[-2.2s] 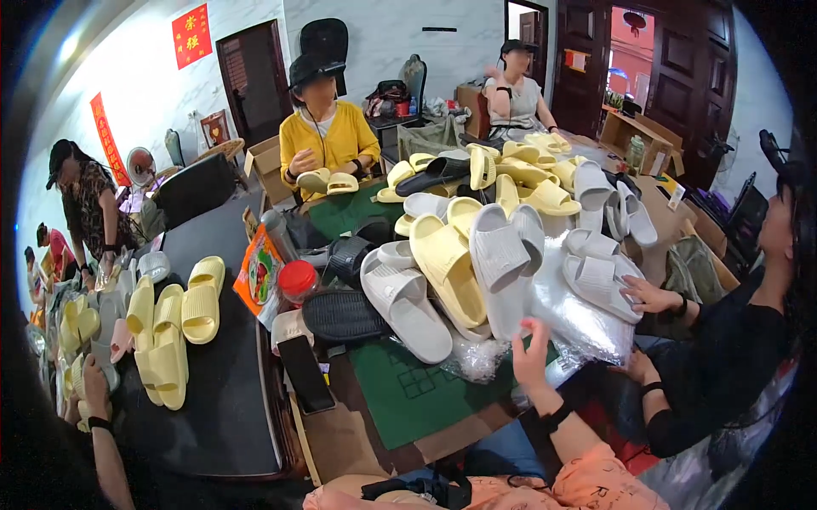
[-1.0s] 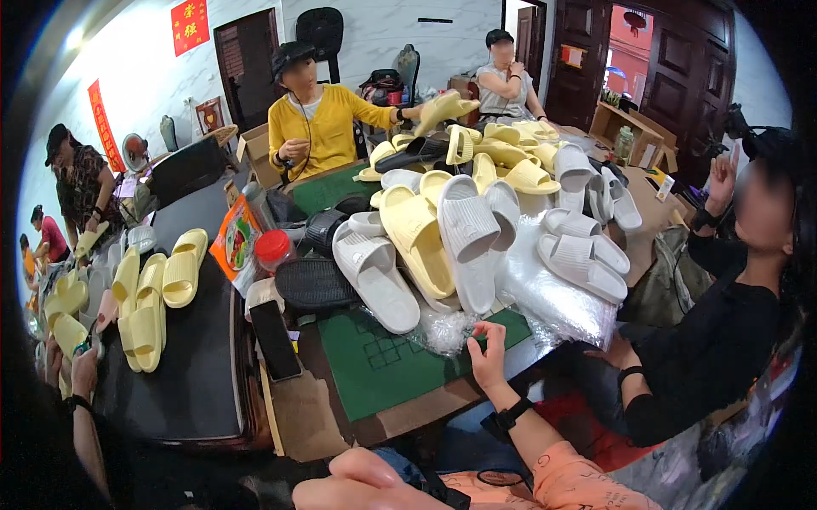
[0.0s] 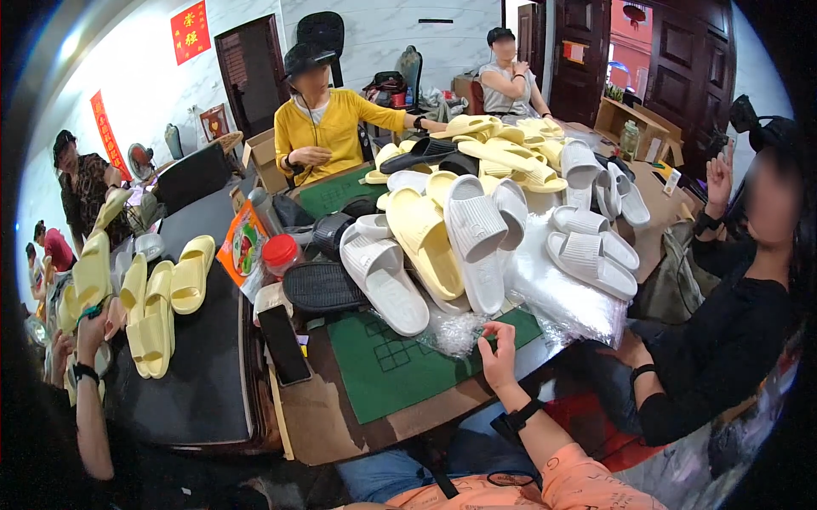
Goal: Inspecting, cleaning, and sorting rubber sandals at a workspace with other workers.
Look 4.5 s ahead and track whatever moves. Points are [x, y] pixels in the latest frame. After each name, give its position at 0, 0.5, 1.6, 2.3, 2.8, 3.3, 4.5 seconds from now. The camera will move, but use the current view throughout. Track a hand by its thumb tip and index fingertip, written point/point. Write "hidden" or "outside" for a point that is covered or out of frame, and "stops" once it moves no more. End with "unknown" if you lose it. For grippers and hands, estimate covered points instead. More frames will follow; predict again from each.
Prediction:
left hand: outside outside [365, 469]/[364, 407] [438, 402]/[404, 345] outside outside outside

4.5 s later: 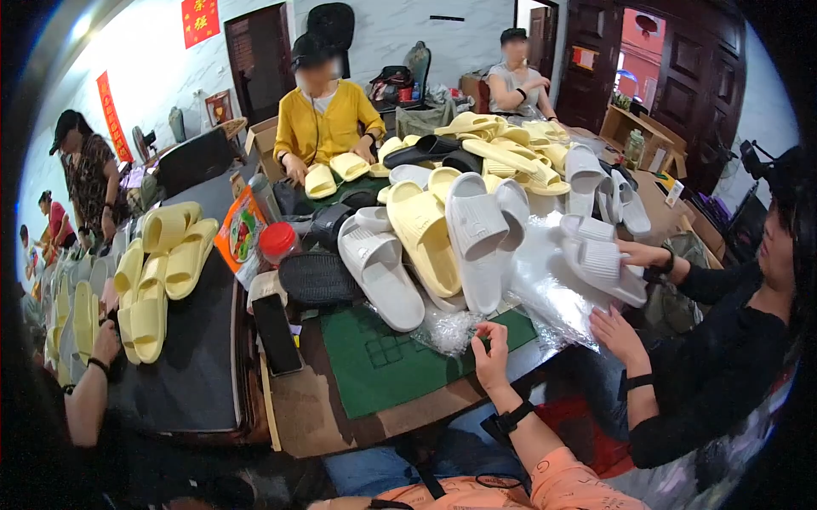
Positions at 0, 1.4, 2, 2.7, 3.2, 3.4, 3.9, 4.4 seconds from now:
yellow rubber sandal: [162, 228] [162, 228] [162, 228] [166, 232] [145, 220] [153, 190] [301, 205] [348, 247]
yellow rubber sandal: [185, 214] [185, 214] [185, 214] [181, 218] [156, 178] [175, 141] [400, 142] [509, 188]
left hand: outside [153, 287]/[170, 289] [149, 265]/[133, 262] [162, 251]/[157, 248] [141, 243]/[142, 260] [140, 222]/[145, 225] [246, 237]/[260, 229] [268, 269]/[279, 264]

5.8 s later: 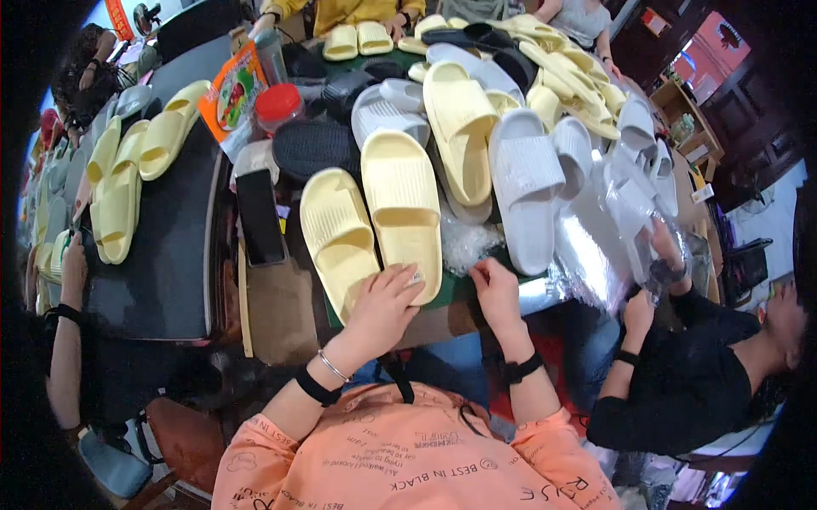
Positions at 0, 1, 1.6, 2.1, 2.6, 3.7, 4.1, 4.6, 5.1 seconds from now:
yellow rubber sandal: [340, 242] [340, 242] [340, 242] [340, 242] [347, 251] [356, 261] stops
yellow rubber sandal: [402, 210] [403, 207] [403, 207] [403, 207] [403, 207] [405, 207] [406, 205] [405, 229] [405, 229]
left hand: [412, 312]/[422, 286] [428, 300]/[439, 288] [395, 273]/[391, 269] [324, 176]/[325, 178] [342, 182]/[337, 188] [375, 153]/[382, 163] [358, 142]/[373, 149] [343, 149]/[360, 147] [344, 156]/[356, 149]
right hand: [474, 272]/[481, 272] [496, 340]/[499, 342] [402, 286]/[389, 292] [370, 269]/[363, 277] [337, 238]/[334, 242] [389, 228]/[395, 226] [397, 235]/[397, 225] [373, 150]/[375, 148] [364, 160]/[365, 160]

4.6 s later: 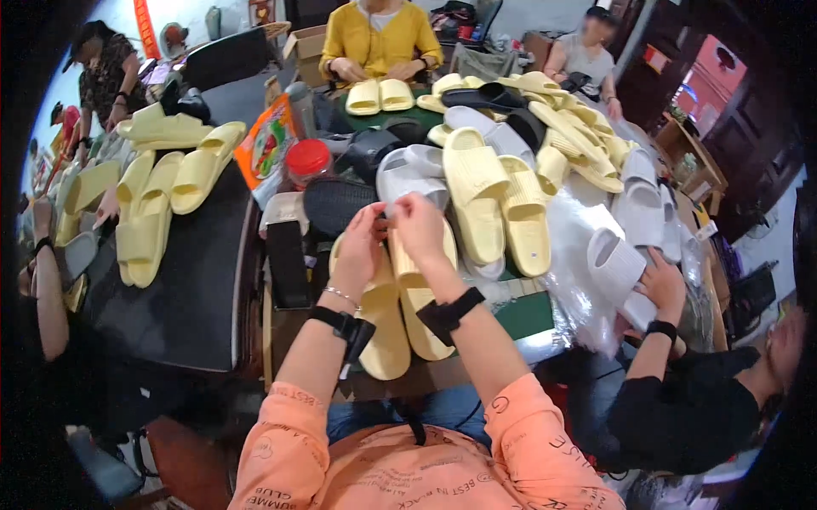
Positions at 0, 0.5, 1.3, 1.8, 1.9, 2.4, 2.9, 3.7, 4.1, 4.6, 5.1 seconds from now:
left hand: [369, 208]/[385, 206] [370, 214]/[381, 208] [372, 219]/[377, 213] [376, 223]/[379, 217] [376, 223]/[379, 216] [369, 222]/[377, 218] [369, 224]/[373, 222] [374, 223]/[380, 223] [377, 222]/[382, 222] [379, 223]/[384, 223] [372, 223]/[376, 225]
right hand: [397, 210]/[398, 208] [389, 219]/[389, 219] [390, 223]/[393, 224] [392, 224]/[393, 226] [390, 223]/[392, 224] [386, 224]/[387, 226] [385, 225]/[387, 226] [387, 226]/[387, 228] [388, 226]/[389, 229] [388, 227]/[390, 228] [414, 289]/[417, 285]

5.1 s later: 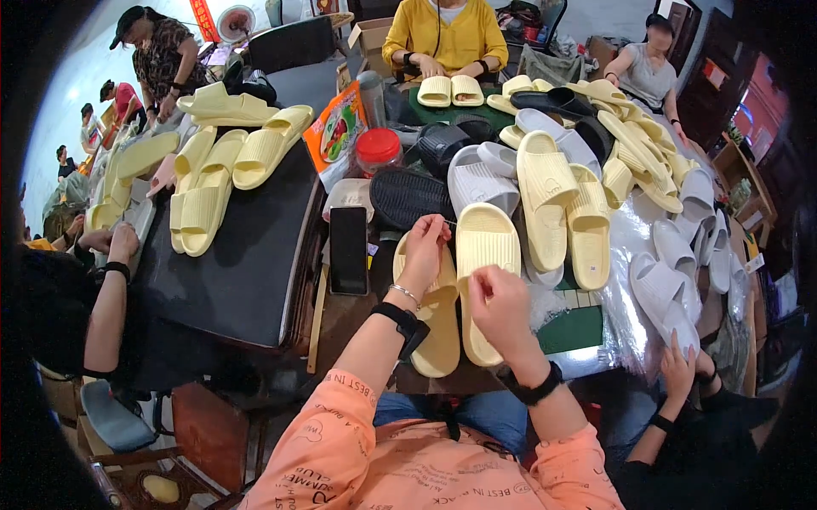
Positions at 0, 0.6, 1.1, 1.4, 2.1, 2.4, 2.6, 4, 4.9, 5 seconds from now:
yellow rubber sandal: [433, 306] [431, 316] [607, 152] [609, 182] [556, 140] stops
yellow rubber sandal: [488, 270] [489, 271] [677, 162] [650, 171] [604, 166] stops
yellow rubber sandal: [200, 214] [200, 214] [200, 214] [196, 220] [194, 208] [266, 214] [420, 258] [506, 304] [398, 270] [413, 261]
yellow rubber sandal: [222, 161] [222, 161] [222, 161] [221, 164] [215, 154] [308, 109] [511, 194] [458, 260] [460, 276] [474, 268]
left hand: [437, 217]/[442, 220] [437, 217]/[440, 206] [245, 188]/[240, 178] [216, 211]/[184, 193] [212, 218]/[201, 204] [261, 242]/[280, 218] [401, 306]/[412, 256] [425, 291]/[429, 254] [383, 278]/[372, 252] [398, 267]/[388, 241]
right hand: [474, 288]/[478, 285] [443, 323]/[457, 290] [632, 170]/[652, 152] [616, 194]/[624, 182] [579, 223]/[583, 203] [466, 264]/[508, 190] [468, 279]/[521, 195] [526, 337]/[482, 326] [435, 302]/[456, 260] [439, 292]/[466, 245]

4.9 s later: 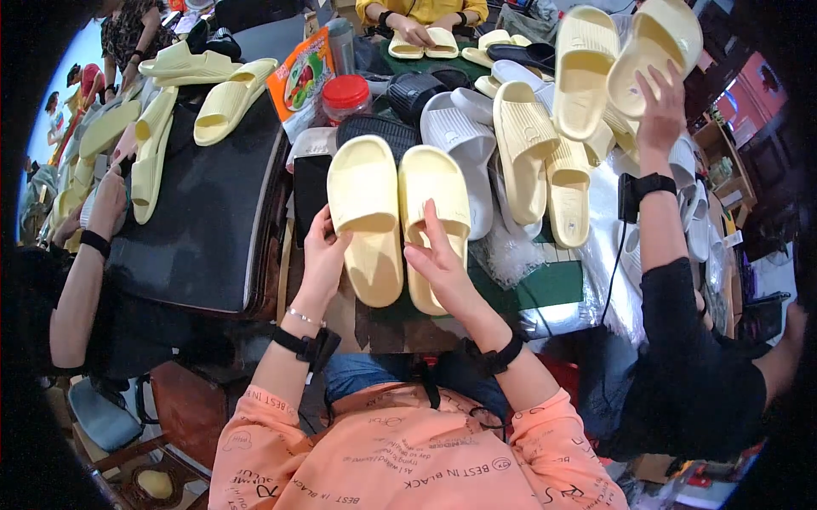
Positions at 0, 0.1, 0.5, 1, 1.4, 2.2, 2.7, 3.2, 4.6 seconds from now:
yellow rubber sandal: [366, 219] [383, 210] [388, 217] stops
yellow rubber sandal: [434, 223] [449, 214] [452, 211] [452, 211] [452, 211] [452, 211] [452, 211] [452, 211] [458, 206]
left hand: [351, 230]/[339, 203] [367, 218]/[356, 192] [359, 250]/[345, 214] [409, 293]/[416, 264] [485, 305]/[497, 274] [489, 268]/[504, 275] [434, 232]/[442, 229] [376, 148]/[379, 144] [440, 142]/[436, 146]
right hand: [407, 252]/[429, 209] [411, 241]/[440, 192] [525, 268]/[524, 263] [527, 273]/[530, 272] [585, 304]/[579, 305] [530, 276]/[528, 276] [435, 258]/[418, 260] [402, 246]/[396, 249] [448, 247]/[449, 226]

